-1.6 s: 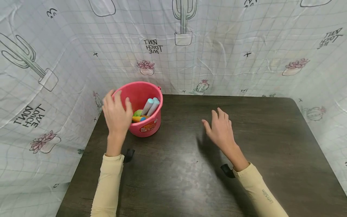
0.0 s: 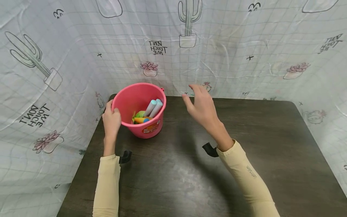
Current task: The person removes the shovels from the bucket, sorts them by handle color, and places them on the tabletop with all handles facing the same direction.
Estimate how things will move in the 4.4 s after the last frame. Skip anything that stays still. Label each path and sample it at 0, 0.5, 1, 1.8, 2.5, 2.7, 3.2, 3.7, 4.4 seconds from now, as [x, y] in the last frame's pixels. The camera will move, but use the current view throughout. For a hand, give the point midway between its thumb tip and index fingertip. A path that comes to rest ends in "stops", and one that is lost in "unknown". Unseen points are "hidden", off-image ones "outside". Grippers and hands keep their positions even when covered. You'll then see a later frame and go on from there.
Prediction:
right hand: [191, 91] [171, 93] [157, 99] [147, 114] [143, 118] [145, 118] [147, 122] [146, 121] [147, 114]

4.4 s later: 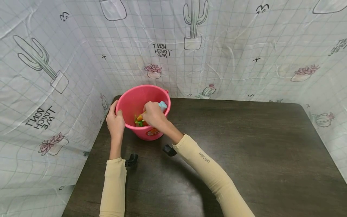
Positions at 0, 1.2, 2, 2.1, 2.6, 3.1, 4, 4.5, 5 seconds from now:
green shovel with yellow handle and blue cap: [140, 117] [146, 108] [168, 95] [170, 94] [188, 89] [201, 90] [216, 95] [218, 99] [216, 102]
right hand: [151, 116] [160, 104] [181, 94] [185, 94] [202, 89] [216, 88] [227, 94] [229, 99] [226, 103]

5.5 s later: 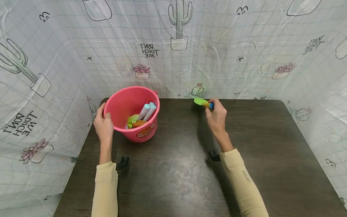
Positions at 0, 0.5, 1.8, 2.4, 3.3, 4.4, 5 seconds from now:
green shovel with yellow handle and blue cap: [204, 103] [201, 105] [203, 116] stops
right hand: [213, 105] [212, 107] [209, 117] [208, 119] stops

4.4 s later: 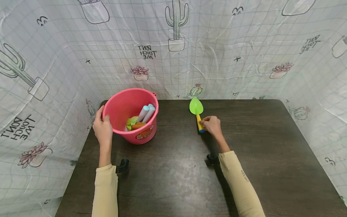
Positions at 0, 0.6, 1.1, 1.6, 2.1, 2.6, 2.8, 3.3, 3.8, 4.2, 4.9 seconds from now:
right hand: [206, 121] [206, 122] [209, 116] [204, 106] [194, 101] [178, 98] [173, 99] [158, 103] [150, 107] [143, 112] [139, 118]

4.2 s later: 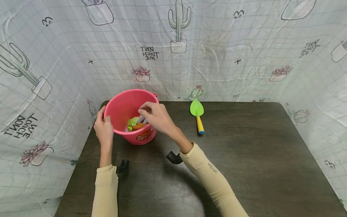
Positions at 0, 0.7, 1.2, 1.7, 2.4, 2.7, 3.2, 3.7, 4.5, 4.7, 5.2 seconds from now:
right hand: [145, 112] [140, 119] [140, 123] [143, 125] [144, 128] [143, 128] [142, 128] [143, 125] [141, 128] [141, 129] [142, 124]

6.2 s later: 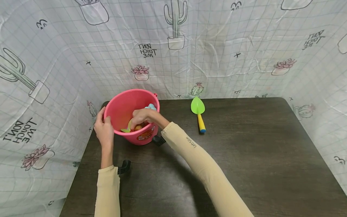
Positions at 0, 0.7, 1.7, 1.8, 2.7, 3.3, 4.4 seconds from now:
green shovel with orange-brown handle: [130, 130] [130, 129] [131, 126] [131, 126] [132, 115] [135, 110] [137, 98]
right hand: [141, 128] [141, 127] [138, 122] [138, 122] [141, 114] [141, 113] [143, 105]

